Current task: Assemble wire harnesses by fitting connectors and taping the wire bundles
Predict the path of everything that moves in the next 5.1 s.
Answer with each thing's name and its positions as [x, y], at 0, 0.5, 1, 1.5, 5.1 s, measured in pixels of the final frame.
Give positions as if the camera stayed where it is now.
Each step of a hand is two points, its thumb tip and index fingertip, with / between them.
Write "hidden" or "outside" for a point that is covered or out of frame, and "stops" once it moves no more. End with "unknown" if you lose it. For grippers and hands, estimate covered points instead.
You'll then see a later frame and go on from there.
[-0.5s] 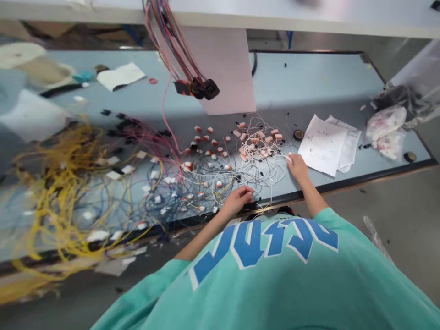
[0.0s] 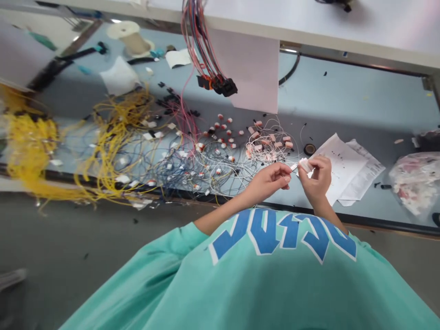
white wire with orange-white connector: [302, 165] [268, 167] [268, 157] [107, 184] [296, 194]
left hand: [294, 180]/[291, 174] [276, 173]/[281, 160] [231, 169]/[236, 155] [90, 169]/[89, 173] [281, 196]/[282, 194]
right hand: [300, 165]/[306, 165] [285, 172]/[283, 152] [307, 145]/[303, 148] [305, 170]/[301, 171] unknown

